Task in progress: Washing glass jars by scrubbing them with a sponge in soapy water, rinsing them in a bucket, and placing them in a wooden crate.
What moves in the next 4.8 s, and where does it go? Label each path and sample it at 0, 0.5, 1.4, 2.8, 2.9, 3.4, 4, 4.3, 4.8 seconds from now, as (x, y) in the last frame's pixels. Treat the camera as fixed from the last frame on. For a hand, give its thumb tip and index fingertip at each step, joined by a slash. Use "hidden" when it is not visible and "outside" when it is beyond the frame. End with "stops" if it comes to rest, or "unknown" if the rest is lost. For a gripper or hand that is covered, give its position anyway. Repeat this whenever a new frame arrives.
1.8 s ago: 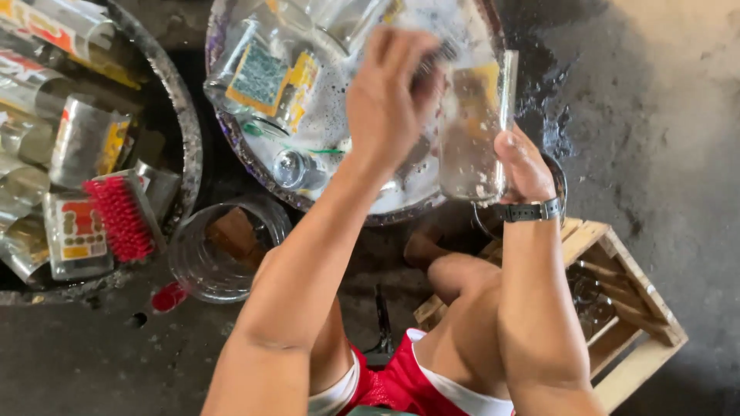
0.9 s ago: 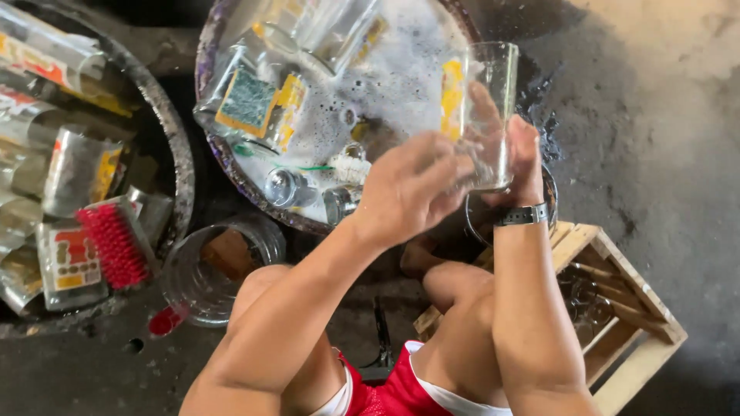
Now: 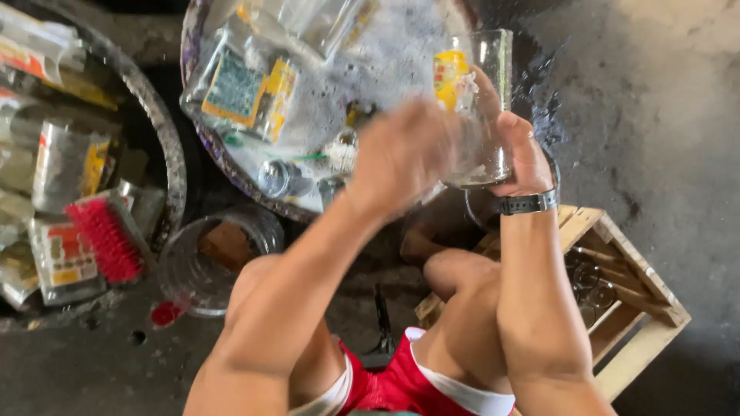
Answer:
clear glass jar: (474, 109) (458, 114) (486, 97) (452, 112) (440, 114) (438, 114) (479, 90) (472, 98) (454, 109)
small dark metal scrubber: hidden (419, 108) hidden hidden (412, 77) (387, 60) (439, 160) (430, 140) (416, 107)
left hand: (457, 143)/(460, 127) (417, 97)/(422, 90) (471, 183)/(471, 173) (431, 91)/(429, 70) (415, 82)/(413, 80) (391, 70)/(396, 63) (443, 160)/(443, 145) (449, 148)/(443, 141) (442, 134)/(435, 143)
right hand: (506, 120)/(461, 69) (481, 134)/(450, 78) (519, 109)/(485, 77) (470, 126)/(435, 86) (462, 129)/(426, 102) (460, 133)/(427, 89) (510, 101)/(471, 78) (514, 115)/(481, 69) (476, 126)/(450, 106)

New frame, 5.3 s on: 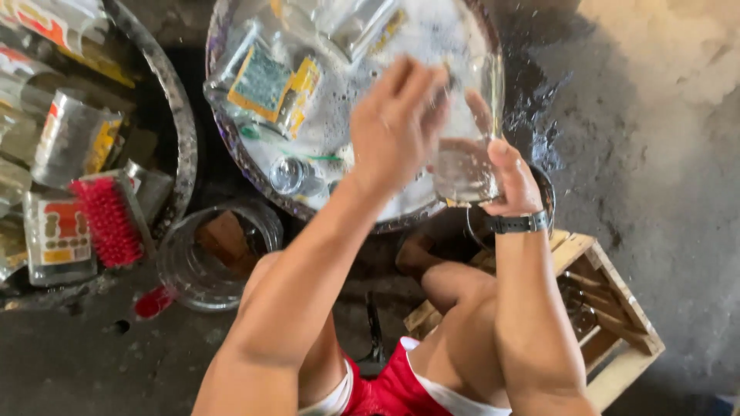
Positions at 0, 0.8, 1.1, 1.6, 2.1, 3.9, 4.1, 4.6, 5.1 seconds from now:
clear glass jar: (467, 125) (478, 124) (482, 123) (481, 125) (481, 130) (515, 112) (512, 112) (518, 115) (528, 113)
left hand: (448, 87)/(447, 86) (456, 103)/(450, 100) (451, 117)/(452, 114) (477, 134)/(476, 125) (466, 107)/(472, 102) (472, 140)/(475, 134) (484, 139)/(486, 138) (480, 140)/(485, 135) (483, 135)/(484, 133)
right hand: (493, 142)/(463, 88) (508, 139)/(474, 87) (506, 143)/(471, 92) (497, 131)/(462, 85) (486, 144)/(470, 92) (526, 117)/(522, 78) (515, 117)/(520, 77) (528, 112)/(528, 79) (542, 109)/(529, 80)

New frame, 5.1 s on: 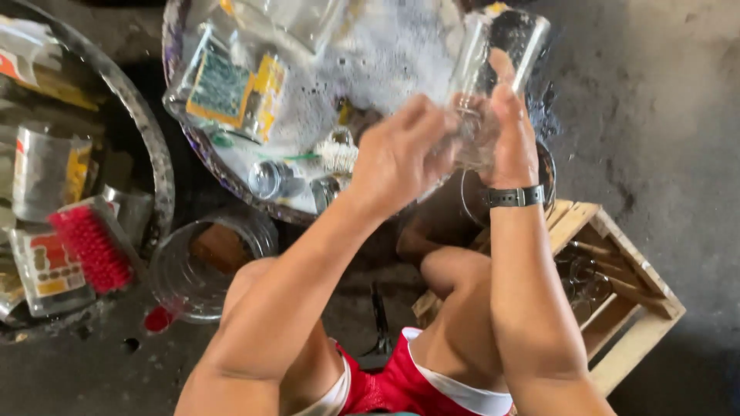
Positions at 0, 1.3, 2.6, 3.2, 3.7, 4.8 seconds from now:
clear glass jar: (494, 88) (419, 127) (419, 122) (434, 105) (436, 115) (429, 110)
small dark metal scrubber: hidden (347, 90) hidden hidden (327, 79) (415, 85)
left hand: (445, 120)/(448, 117) (352, 95)/(349, 86) (428, 110)/(412, 108) (439, 152)/(431, 91) (331, 92)/(324, 76) (421, 99)/(429, 81)
right hand: (501, 85)/(495, 50) (416, 106)/(436, 116) (434, 112)/(421, 127) (459, 91)/(420, 87) (458, 96)/(431, 98) (461, 95)/(437, 80)

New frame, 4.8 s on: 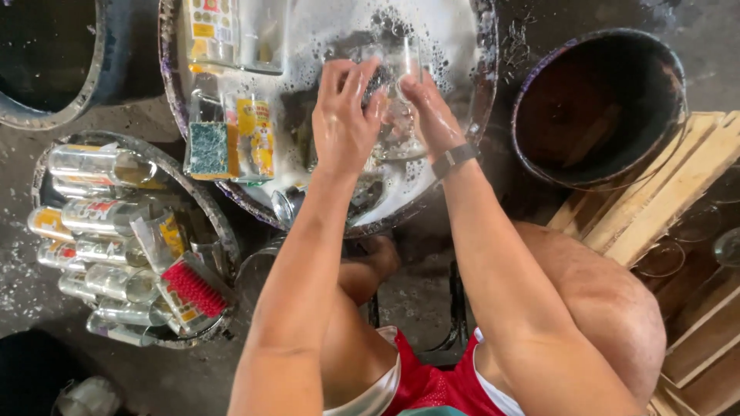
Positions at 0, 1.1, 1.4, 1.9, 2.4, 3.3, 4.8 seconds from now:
clear glass jar: (395, 102) (395, 108) (408, 93) (416, 88) (425, 82) (428, 83) (283, 42)
small dark metal scrubber: (370, 79) (339, 77) hidden hidden hidden hidden hidden
left hand: (387, 89)/(382, 68) (339, 84)/(330, 72) (314, 95)/(314, 91) (379, 97)/(391, 113) (355, 95)/(364, 99) (385, 75)/(400, 94) (236, 90)/(287, 48)
right hand: (407, 82)/(411, 49) (402, 86)/(399, 57) (420, 73)/(415, 60) (430, 68)/(430, 66) (435, 71)/(426, 71) (464, 63)/(433, 68) (328, 105)/(330, 51)

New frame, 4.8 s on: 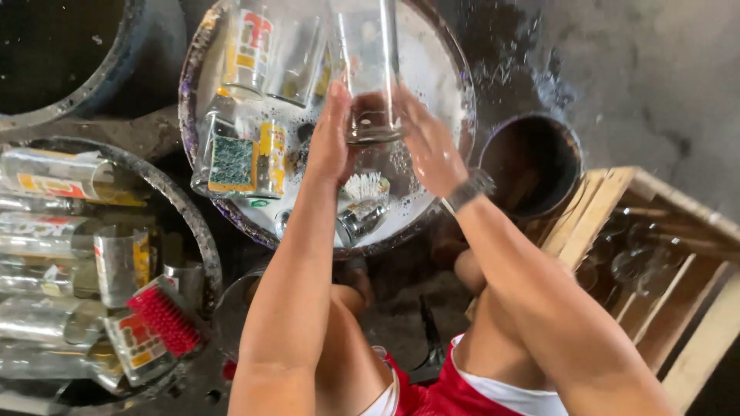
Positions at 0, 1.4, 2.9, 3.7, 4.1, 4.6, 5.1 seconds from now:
clear glass jar: (368, 67) (496, 70) (517, 76) (501, 68) (462, 75) (407, 110) (411, 122)
yellow and green sponge: (234, 164) (234, 164) (241, 149) (325, 124) (388, 105) (410, 114) (411, 131)
left hand: (339, 91)/(348, 77) (337, 151)/(336, 139) (254, 144)/(247, 140) (393, 151)/(382, 137) (388, 122)/(373, 86) (392, 140)/(408, 113) (374, 137)/(408, 112)
right hand: (401, 114)/(396, 80) (532, 50)/(501, 29) (598, 46)/(521, 48) (539, 60)/(487, 63) (498, 65)/(447, 71) (416, 71)/(388, 80) (444, 110)/(418, 70)

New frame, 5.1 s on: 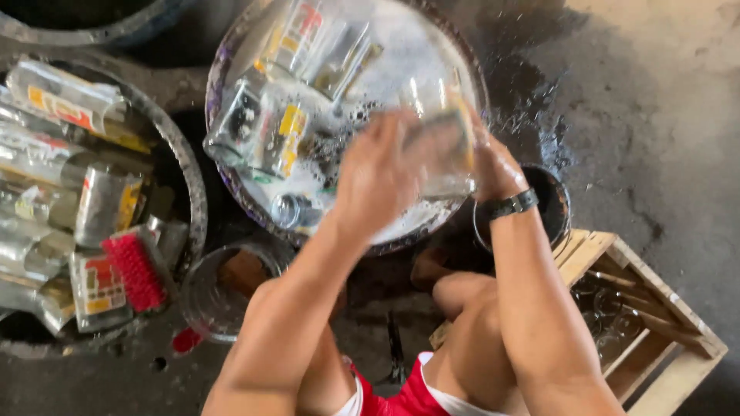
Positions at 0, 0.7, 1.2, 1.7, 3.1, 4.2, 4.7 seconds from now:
clear glass jar: (439, 133) (450, 117) (455, 117) (479, 111) (447, 120) (470, 105) (463, 111)
yellow and green sponge: (442, 139) (439, 115) (445, 100) (462, 141) (427, 48) (470, 131) (474, 147)
left hand: (407, 134)/(450, 117) (419, 140)/(434, 114) (421, 131)/(440, 98) (434, 159)/(459, 133) (412, 94)/(419, 55) (434, 136)/(454, 113) (450, 147)/(471, 140)
right hand: (476, 128)/(456, 89) (459, 108)/(465, 66) (484, 106)/(438, 95) (511, 97)/(452, 88) (480, 112)/(438, 102) (506, 85)/(457, 76) (499, 102)/(439, 91)

